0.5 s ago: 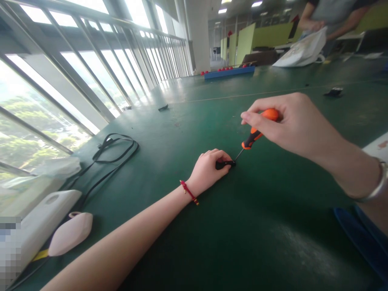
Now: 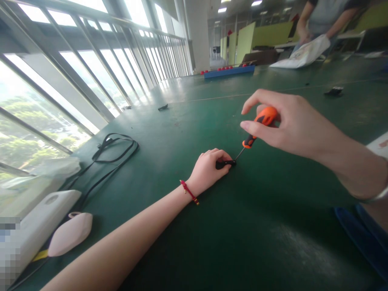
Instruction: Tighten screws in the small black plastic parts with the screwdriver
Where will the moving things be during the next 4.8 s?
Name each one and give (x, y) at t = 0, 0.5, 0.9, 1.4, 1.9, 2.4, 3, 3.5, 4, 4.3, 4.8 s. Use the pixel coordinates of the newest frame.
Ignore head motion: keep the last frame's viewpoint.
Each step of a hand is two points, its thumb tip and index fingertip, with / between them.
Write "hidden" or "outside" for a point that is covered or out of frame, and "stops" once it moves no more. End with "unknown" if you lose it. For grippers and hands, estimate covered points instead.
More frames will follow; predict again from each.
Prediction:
left hand: (228, 167)/(232, 164) (228, 167)/(232, 164) (228, 167)/(232, 164) (226, 165)/(225, 157) (221, 162)/(228, 155) (230, 163)/(232, 161) stops
right hand: (245, 126)/(246, 118) (245, 126)/(244, 119) (245, 125)/(246, 119) (247, 116)/(258, 128) (252, 116)/(263, 126) (252, 115)/(261, 129) (252, 123)/(254, 118) (247, 119)/(253, 124) (247, 125)/(249, 119) (248, 124)/(249, 119) (246, 123)/(250, 122)

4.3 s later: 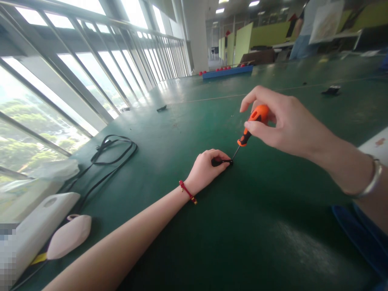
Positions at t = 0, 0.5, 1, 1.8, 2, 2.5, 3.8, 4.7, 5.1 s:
orange and black screwdriver: (249, 132) (250, 134) (250, 135) (260, 115) (249, 131) (241, 155) (241, 154) (246, 151) (246, 152)
small black plastic part: (222, 162) (222, 162) (222, 162) (221, 162) (221, 160) (223, 161) (223, 160) (221, 165) (113, 174)
left hand: (228, 164)/(231, 162) (227, 164)/(230, 162) (228, 163)/(230, 162) (227, 163)/(230, 161) (228, 162)/(230, 161) (229, 162)/(231, 161) (230, 163)/(230, 159) (225, 168)/(226, 168) (125, 170)/(121, 170)
right hand: (244, 125)/(246, 120) (242, 124)/(247, 123) (239, 125)/(244, 126) (245, 112)/(246, 127) (241, 136)/(240, 134) (235, 165)/(234, 160) (237, 163)/(234, 161) (243, 158)/(240, 157) (243, 159)/(239, 159)

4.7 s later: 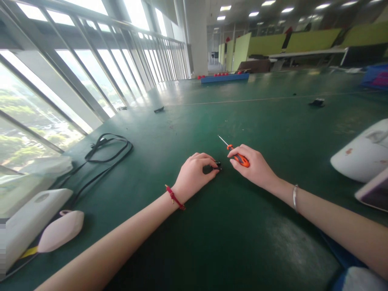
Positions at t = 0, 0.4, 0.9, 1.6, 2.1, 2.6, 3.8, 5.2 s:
orange and black screwdriver: (236, 154) (235, 156) (234, 157) (234, 158) (234, 157) (236, 127) (225, 134) (229, 135)
small black plastic part: (213, 167) (107, 172) (116, 173) (117, 171) (117, 172) (116, 172) (207, 163) (209, 163)
left hand: (216, 170)/(217, 170) (120, 168)/(116, 168) (111, 169)/(108, 169) (118, 172)/(113, 172) (118, 173)/(114, 175) (120, 171)/(119, 170) (208, 163)/(211, 164) (211, 166)/(213, 163)
right hand: (233, 161)/(230, 160) (232, 162)/(229, 162) (232, 163)/(227, 163) (232, 164)/(228, 164) (232, 164)/(228, 162) (234, 126)/(235, 125) (217, 122)/(225, 130) (223, 124)/(229, 128)

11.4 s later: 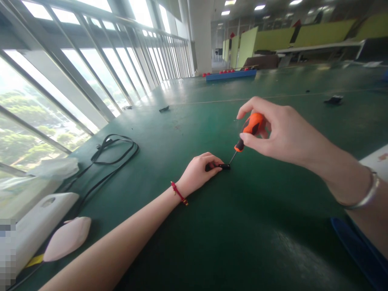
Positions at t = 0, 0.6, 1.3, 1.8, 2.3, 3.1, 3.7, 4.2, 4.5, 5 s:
orange and black screwdriver: (245, 137) (245, 138) (247, 141) (248, 142) (247, 141) (247, 139) (245, 137) (245, 142) (276, 170) (278, 184)
left hand: (220, 169)/(224, 167) (220, 169)/(224, 167) (220, 169)/(224, 167) (221, 169)/(224, 167) (221, 169)/(225, 167) (220, 169)/(225, 167) (220, 169)/(225, 167) (220, 170)/(223, 167) (228, 176)/(222, 173) (228, 173)/(231, 164)
right hand: (240, 134)/(241, 127) (243, 132)/(243, 129) (242, 133)/(243, 130) (242, 132)/(245, 133) (240, 134)/(244, 131) (241, 136)/(242, 126) (241, 136)/(241, 126) (235, 141)/(242, 145) (266, 174)/(266, 171) (271, 187)/(271, 182)

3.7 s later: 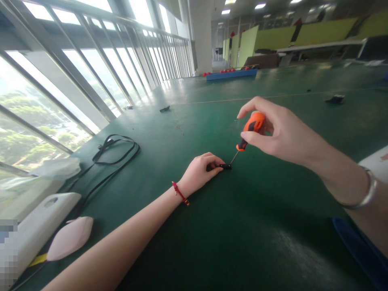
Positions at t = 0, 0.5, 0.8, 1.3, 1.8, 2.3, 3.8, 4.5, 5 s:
orange and black screwdriver: (246, 137) (246, 143) (277, 170) (279, 184) (286, 196) (280, 194) (284, 190) (285, 194) (257, 170)
small black plastic part: (221, 166) (221, 167) (221, 169) (225, 168) stops
left hand: (221, 169)/(225, 167) (221, 170)/(224, 167) (228, 176)/(222, 173) (229, 173)/(231, 164) (226, 172)/(227, 172) (228, 173)/(227, 175) (229, 175)/(228, 177) (230, 174)/(229, 176) (230, 174)/(230, 170)
right hand: (242, 136)/(242, 126) (236, 142)/(243, 146) (267, 174)/(267, 171) (272, 188)/(271, 182) (279, 197)/(277, 195) (274, 195)/(273, 193) (282, 194)/(289, 175) (278, 194)/(275, 193) (252, 178)/(248, 174)

